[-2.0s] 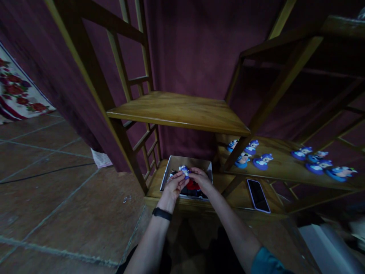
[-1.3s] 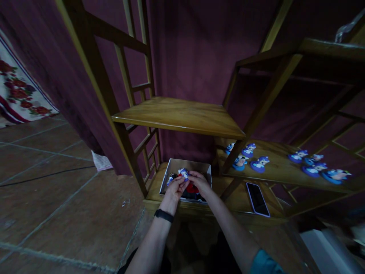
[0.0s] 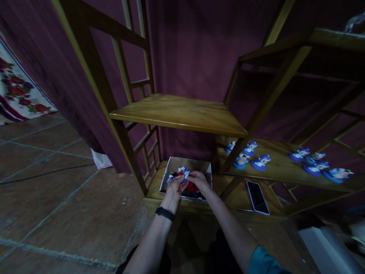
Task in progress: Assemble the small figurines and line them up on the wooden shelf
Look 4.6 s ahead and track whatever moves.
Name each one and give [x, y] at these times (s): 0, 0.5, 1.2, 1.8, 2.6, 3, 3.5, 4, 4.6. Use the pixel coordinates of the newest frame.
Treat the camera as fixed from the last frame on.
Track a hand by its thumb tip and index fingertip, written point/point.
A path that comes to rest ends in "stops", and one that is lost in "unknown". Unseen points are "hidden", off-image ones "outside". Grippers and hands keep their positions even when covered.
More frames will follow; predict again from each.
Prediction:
small purple and white figurine: [186, 174] [183, 173] [184, 173] [186, 172] [185, 195] [186, 218] [190, 215] [191, 212] [192, 215]
left hand: [184, 177]/[183, 176] [182, 175]/[181, 175] [183, 175]/[183, 174] [185, 175]/[182, 170] [182, 199]/[182, 196] [184, 221]/[184, 219] [192, 228]/[187, 217] [194, 228]/[187, 216] [191, 226]/[186, 217]
right hand: [186, 177]/[187, 177] [187, 174]/[187, 175] [188, 174]/[188, 174] [187, 176]/[188, 169] [192, 201]/[190, 196] [192, 229]/[191, 218] [195, 228]/[196, 218] [195, 224]/[195, 214] [195, 224]/[193, 214]

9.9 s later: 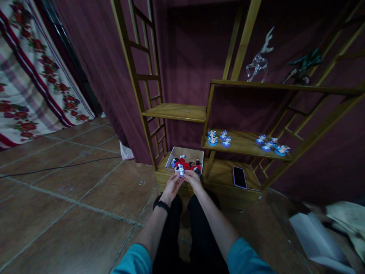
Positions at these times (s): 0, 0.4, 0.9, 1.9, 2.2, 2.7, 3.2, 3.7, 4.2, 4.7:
small purple and white figurine: [181, 172] [180, 171] [182, 172] [182, 174] [182, 174] [183, 173] [183, 172] [185, 173] [187, 176] [189, 173]
left hand: [180, 175]/[179, 174] [177, 173]/[180, 174] [181, 177]/[179, 173] [182, 177]/[180, 173] [182, 177]/[180, 174] [182, 176]/[181, 173] [183, 177]/[180, 172] [184, 177]/[181, 172] [184, 174]/[185, 175] [187, 178]/[186, 174]
right hand: [184, 174]/[185, 172] [184, 175]/[184, 173] [184, 174]/[185, 172] [184, 176]/[185, 172] [184, 176]/[185, 172] [185, 175]/[186, 172] [185, 175]/[186, 173] [186, 176]/[186, 174] [190, 172]/[188, 170] [191, 171]/[191, 168]

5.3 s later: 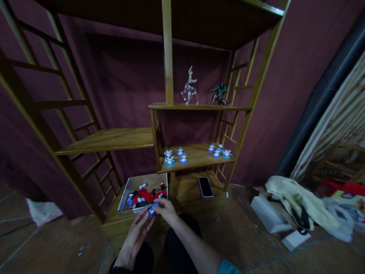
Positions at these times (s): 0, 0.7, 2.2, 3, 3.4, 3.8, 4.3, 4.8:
small purple and white figurine: [153, 209] [154, 209] [155, 214] [152, 209] [154, 209] [157, 209] [178, 180] [190, 166]
right hand: [152, 208]/[154, 202] [156, 206]/[156, 202] [158, 211]/[158, 206] [153, 207]/[154, 204] [154, 208]/[154, 203] [159, 209]/[155, 203] [179, 181]/[177, 176] [194, 163]/[192, 163]

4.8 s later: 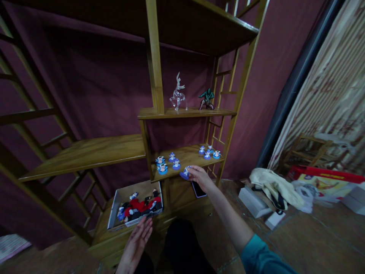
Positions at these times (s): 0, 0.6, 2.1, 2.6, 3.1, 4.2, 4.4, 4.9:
small purple and white figurine: [185, 173] [164, 213] [165, 228] [162, 228] [157, 221] [162, 223] stops
left hand: [146, 228]/[145, 218] [161, 220]/[161, 210] [154, 248]/[161, 226] [159, 240]/[161, 223] [160, 230]/[161, 222] [158, 227]/[161, 225] [160, 229]/[159, 225] [161, 231]/[159, 224]
right hand: [189, 170]/[187, 170] [164, 213]/[161, 207] [162, 235]/[163, 221] [166, 232]/[165, 222] [165, 227]/[163, 220] [168, 223]/[167, 221] [170, 221]/[166, 219] [168, 227]/[165, 220]

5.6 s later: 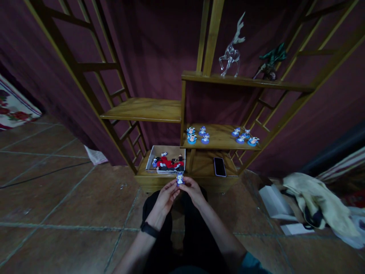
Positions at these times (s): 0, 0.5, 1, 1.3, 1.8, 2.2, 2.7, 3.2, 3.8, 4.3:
right hand: [180, 186]/[181, 179] [180, 183]/[179, 179] [180, 179]/[179, 176] stops

